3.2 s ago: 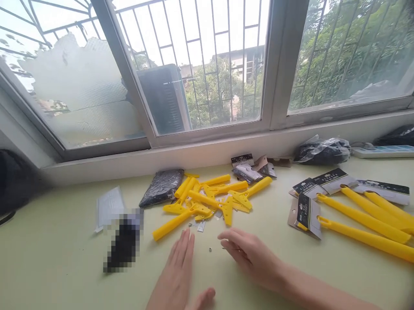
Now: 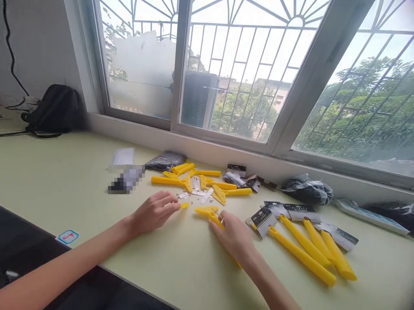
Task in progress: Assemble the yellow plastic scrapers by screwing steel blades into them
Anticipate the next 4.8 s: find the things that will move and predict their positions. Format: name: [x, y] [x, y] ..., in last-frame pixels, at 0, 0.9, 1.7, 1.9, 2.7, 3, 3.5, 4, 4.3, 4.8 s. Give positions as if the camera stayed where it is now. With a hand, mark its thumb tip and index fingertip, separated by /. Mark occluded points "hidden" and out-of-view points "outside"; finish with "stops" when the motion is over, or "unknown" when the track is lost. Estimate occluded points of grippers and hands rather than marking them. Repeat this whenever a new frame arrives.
yellow plastic scraper handle: [219, 226] [249, 234] [248, 238] [244, 223] [238, 226] [237, 226] [243, 232] [247, 251] [253, 246] [252, 244]
yellow plastic clamp plate: [184, 206] hidden [182, 214] [182, 214] [182, 214] [182, 214] [182, 214] [182, 214] [182, 214] [192, 208]
steel scraper blade: hidden hidden [225, 201] [226, 205] [234, 226] [233, 225] [232, 207] [226, 212] [228, 207] [229, 209]
right hand: [212, 225]/[221, 228] [231, 210]/[236, 219] [226, 215]/[236, 229] [231, 215]/[231, 222] [236, 226]/[227, 213] [234, 227]/[226, 214] [229, 214]/[237, 233] [223, 213]/[226, 236] [230, 205]/[232, 224] [231, 207]/[232, 224]

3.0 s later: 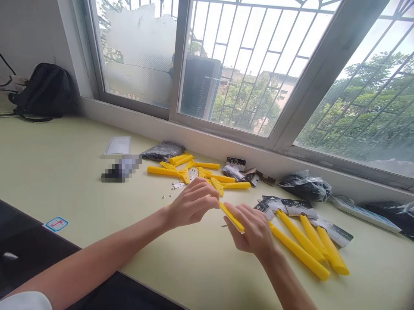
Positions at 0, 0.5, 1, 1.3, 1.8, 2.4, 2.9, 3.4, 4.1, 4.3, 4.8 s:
yellow plastic scraper handle: [234, 220] [240, 226] [244, 245] [249, 239] [248, 237] [245, 240] [243, 245] stops
yellow plastic clamp plate: [175, 206] [175, 206] [175, 206] [175, 206] [187, 199] [218, 192] [218, 202] [214, 210] [212, 210] stops
steel scraper blade: [230, 219] [230, 200] [222, 205] [226, 200] [226, 202] [222, 202] [217, 205] [227, 199] stops
left hand: [215, 204]/[220, 209] [218, 201]/[218, 203] [224, 213]/[222, 223] [209, 189]/[201, 194] [196, 199]/[190, 198] [215, 191]/[207, 187] [219, 200]/[216, 201] [224, 203]/[215, 206] [221, 200]/[213, 203] [221, 201]/[214, 204] [223, 204]/[216, 206]
right hand: [231, 220]/[223, 207] [226, 207]/[233, 226] [219, 206]/[222, 229] [227, 198]/[228, 217] [228, 200]/[228, 217] [225, 200]/[225, 216] [222, 202]/[224, 217] [224, 200]/[224, 220] [223, 198]/[222, 220] [223, 199]/[222, 220] [219, 201]/[221, 220]

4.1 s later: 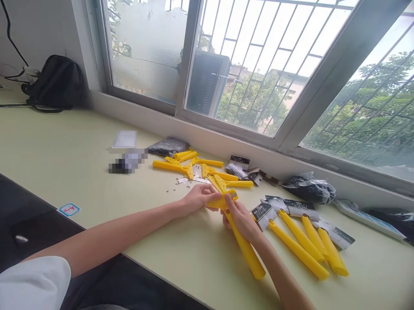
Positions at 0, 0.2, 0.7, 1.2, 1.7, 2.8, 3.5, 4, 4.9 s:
yellow plastic scraper handle: [241, 239] [241, 239] [242, 240] [247, 239] [240, 216] [238, 218] [243, 217] [244, 237] [228, 243]
yellow plastic clamp plate: [219, 201] [219, 202] [219, 204] [221, 205] [224, 199] [231, 209] [227, 204] [217, 210] [202, 236]
steel scraper blade: [230, 193] [230, 194] [229, 195] [230, 196] [228, 194] [232, 217] [229, 204] [222, 202] [192, 240]
small thin screwdriver: hidden hidden hidden hidden hidden [233, 228] [229, 218] hidden hidden
left hand: [224, 195]/[216, 198] [225, 196]/[218, 199] [226, 199]/[219, 201] [226, 202]/[224, 205] [227, 200]/[217, 201] [218, 204]/[214, 211] [221, 208]/[219, 211] [223, 203]/[215, 208] [167, 188]/[166, 190]
right hand: [227, 194]/[225, 216] [227, 195]/[224, 215] [223, 197]/[223, 215] [225, 201]/[224, 216] [227, 201]/[229, 207] [238, 213]/[232, 207] [231, 209]/[231, 213] [223, 204]/[223, 217] [212, 242]/[205, 236]

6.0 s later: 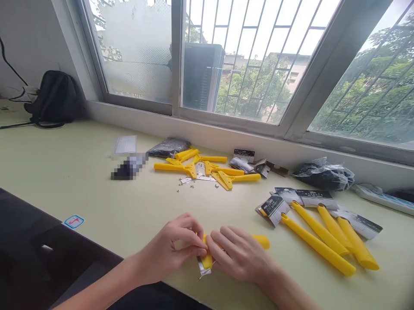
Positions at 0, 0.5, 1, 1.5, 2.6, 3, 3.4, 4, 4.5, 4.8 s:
yellow plastic scraper handle: [234, 245] [231, 245] [220, 238] [218, 239] [218, 240] [218, 240] [216, 238] stops
yellow plastic clamp plate: [206, 257] [204, 243] [197, 229] [189, 229] stops
steel scraper blade: [201, 264] [198, 240] [195, 218] [188, 218] stops
small thin screwdriver: hidden [216, 259] [222, 212] [230, 195] [240, 195] [226, 206] [221, 219] stops
small silver screw: [206, 248] [204, 234] [202, 221] [193, 219] [193, 218] [192, 219] [193, 218] [194, 219] [192, 219] [190, 217]
left hand: [205, 248]/[210, 259] [201, 247]/[212, 244] [202, 231]/[208, 231] [200, 226]/[202, 224] stops
right hand: [209, 250]/[210, 248] [210, 248]/[207, 249] [220, 213]/[212, 214] [232, 197]/[225, 193] [240, 196]/[235, 193] [234, 209]/[227, 207] [224, 219]/[219, 221] [223, 219]/[219, 222] [220, 222]/[216, 223] [220, 224]/[214, 223]

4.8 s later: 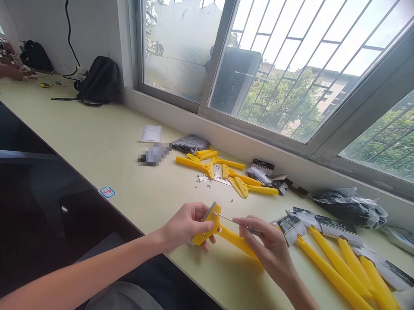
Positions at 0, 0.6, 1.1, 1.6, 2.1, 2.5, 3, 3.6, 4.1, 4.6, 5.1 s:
yellow plastic scraper handle: [233, 239] [233, 239] [235, 237] [231, 223] [227, 217] [220, 206] [221, 206] [223, 208] [221, 208] [220, 207] [219, 205]
yellow plastic clamp plate: [209, 225] [209, 225] [208, 223] [208, 218] [206, 213] [204, 210] stops
small thin screwdriver: [239, 223] [241, 223] [260, 219] [235, 240] [237, 236] [235, 233] [234, 229] [231, 235] [233, 233] [231, 228] [232, 229]
small silver screw: [214, 213] [216, 215] [215, 214] [213, 213] [211, 212] [209, 206] stops
left hand: [220, 224]/[217, 221] [221, 224]/[218, 221] [221, 223]/[215, 220] [217, 219]/[211, 216] [215, 218]/[213, 213] [210, 213]/[208, 209] [210, 212]/[209, 206] [210, 212]/[211, 209] [209, 212]/[208, 211] stops
right hand: [241, 227]/[233, 224] [250, 230]/[234, 223] [264, 227]/[261, 224] [240, 249]/[230, 237] [239, 243]/[233, 237] [236, 241]/[237, 242] [237, 237]/[237, 245] [230, 241]/[230, 239] [231, 239]/[232, 242] [234, 237]/[232, 236] [234, 238]/[233, 241]

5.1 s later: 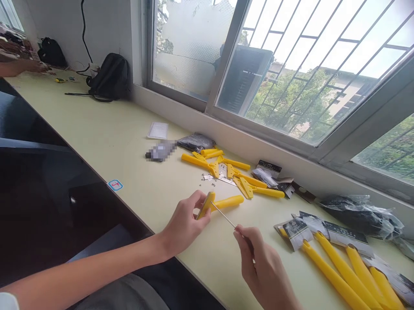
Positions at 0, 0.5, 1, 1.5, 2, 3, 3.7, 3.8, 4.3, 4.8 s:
yellow plastic scraper handle: [224, 204] [223, 202] [222, 199] [222, 200] [224, 201] [222, 199] [226, 192] [226, 190] [232, 194] [230, 195]
yellow plastic clamp plate: [207, 207] [207, 208] [208, 209] [207, 207] [208, 209] [210, 208] [218, 206] [218, 207] [223, 216] [221, 216]
small thin screwdriver: [236, 228] [237, 228] [237, 228] [237, 228] [239, 227] [234, 229] [236, 230] [235, 230] [239, 237] [235, 235]
left hand: [214, 209]/[211, 208] [213, 210]/[209, 211] [212, 211]/[209, 212] [212, 209]/[208, 210] [214, 210]/[210, 210] [213, 213]/[211, 214] [213, 218]/[211, 226] [212, 218]/[212, 225] [214, 225]/[217, 234] [214, 226]/[217, 235]
right hand: [239, 238]/[238, 241] [238, 236]/[236, 242] [237, 235]/[236, 241] [240, 236]/[237, 239] [242, 232]/[238, 239] [236, 228]/[238, 250] [239, 229]/[240, 249] [238, 227]/[242, 250] [236, 243]/[233, 247] [235, 231]/[236, 245]

